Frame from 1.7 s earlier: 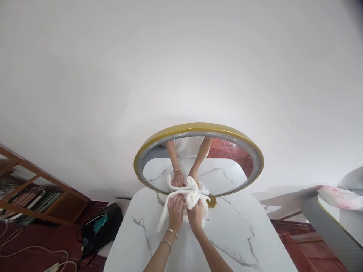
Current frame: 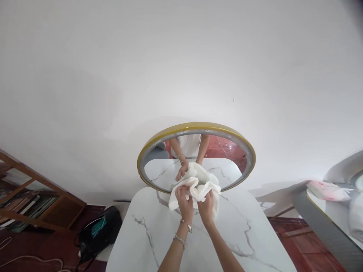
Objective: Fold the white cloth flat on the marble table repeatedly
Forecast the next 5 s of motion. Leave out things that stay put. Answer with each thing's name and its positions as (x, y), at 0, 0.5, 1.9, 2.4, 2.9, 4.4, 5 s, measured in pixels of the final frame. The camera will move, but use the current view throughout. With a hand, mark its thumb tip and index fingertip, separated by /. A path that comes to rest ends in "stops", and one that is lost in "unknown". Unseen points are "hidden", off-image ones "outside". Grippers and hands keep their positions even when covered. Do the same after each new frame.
white cloth: (195, 191) (186, 194) (175, 196) (200, 220) (229, 255) (242, 224) (252, 248)
left hand: (189, 191)/(190, 187) (178, 194)/(177, 189) (173, 195)/(169, 191) (181, 218)/(180, 209) (201, 248)/(200, 238) (233, 206)/(228, 190) (249, 243)/(234, 211)
right hand: (199, 193)/(200, 187) (188, 194)/(188, 189) (180, 201)/(174, 196) (216, 230)/(232, 223) (253, 255)/(251, 249) (238, 193)/(239, 186) (248, 226)/(249, 215)

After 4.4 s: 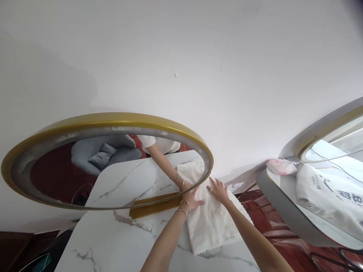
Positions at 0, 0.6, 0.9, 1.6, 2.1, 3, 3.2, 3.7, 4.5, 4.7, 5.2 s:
white cloth: (213, 219) (221, 244) (219, 263) (220, 255) (208, 243) outside outside outside (107, 241) (106, 236) (96, 256)
left hand: (203, 203)/(198, 185) (217, 242)/(204, 208) (215, 265)/(209, 228) outside/(226, 266) outside/(211, 250) outside outside outside (91, 260)/(103, 239) (90, 254)/(99, 234) outside/(79, 267)
right hand: (209, 186)/(210, 177) (217, 221)/(218, 207) (221, 254)/(225, 234) (222, 230)/(224, 215) (206, 222)/(210, 208) (137, 254)/(139, 236) (148, 247)/(149, 231) (149, 252)/(151, 234) (114, 223)/(118, 207) (109, 218)/(116, 202) (83, 246)/(85, 228)

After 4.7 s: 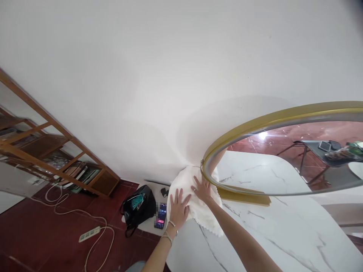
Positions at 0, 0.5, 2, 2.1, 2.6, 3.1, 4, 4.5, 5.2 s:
white cloth: (193, 199) (192, 209) (208, 226) (216, 234) (222, 231) (216, 175) (237, 141) (316, 131) (308, 142)
left hand: (184, 206)/(191, 194) (180, 225)/(185, 211) (198, 239)/(204, 227) (203, 241)/(207, 229) (210, 221)/(211, 218) (204, 188)/(196, 180) (231, 143)/(219, 136) (347, 137)/(349, 127) (300, 150)/(298, 141)
right hand: (192, 186)/(195, 176) (181, 198)/(179, 186) (209, 220)/(202, 208) (216, 232)/(208, 220) (230, 228)/(223, 217) (220, 193)/(213, 189) (234, 145)/(234, 131) (359, 143)/outside (317, 147)/(312, 140)

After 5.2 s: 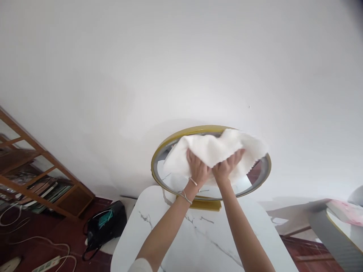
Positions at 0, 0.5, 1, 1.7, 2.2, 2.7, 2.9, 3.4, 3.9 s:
white cloth: (214, 153) (235, 160) (238, 185) (215, 204) (211, 199) (227, 157) (228, 152) (211, 193) (201, 201)
left hand: (211, 159)/(210, 153) (236, 167)/(236, 164) (237, 190)/(240, 190) (213, 208)/(218, 208) (215, 207)/(218, 198) (225, 169)/(226, 161) (225, 161)/(226, 153) (214, 203)/(216, 192) (205, 209)/(206, 198)
right hand: (218, 157)/(217, 152) (238, 162)/(241, 159) (244, 188)/(248, 181) (222, 206)/(227, 200) (217, 199)/(227, 194) (237, 157)/(242, 155) (237, 153)/(240, 153) (217, 194)/(222, 187) (207, 200)/(210, 195)

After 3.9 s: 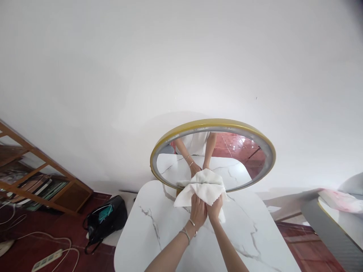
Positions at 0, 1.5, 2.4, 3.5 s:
white cloth: (201, 194) (179, 192) (167, 155) (215, 149)
left hand: (205, 202)/(206, 192) (178, 194)/(178, 192) (166, 155)/(163, 149) (227, 128)/(226, 122)
right hand: (207, 193)/(211, 188) (184, 196)/(180, 187) (178, 155)/(170, 151) (238, 157)/(254, 150)

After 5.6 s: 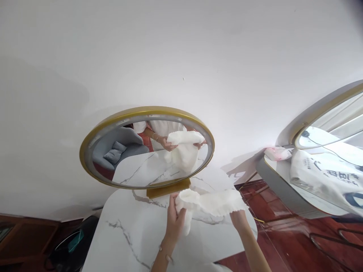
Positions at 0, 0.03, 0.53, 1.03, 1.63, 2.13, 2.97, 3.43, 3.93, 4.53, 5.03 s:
white cloth: (209, 204) (211, 204) (219, 216) (217, 201) (216, 199) (216, 202) (221, 215) (215, 196) (222, 222) (213, 222) (179, 233)
left hand: (185, 203)/(181, 195) (185, 203)/(180, 194) (201, 209)/(201, 196) (206, 194)/(203, 181) (211, 190)/(207, 177) (217, 214)/(211, 196) (217, 211)/(205, 189) (207, 180)/(201, 171) (211, 210)/(211, 197) (218, 244)/(212, 220) (180, 254)/(176, 230)

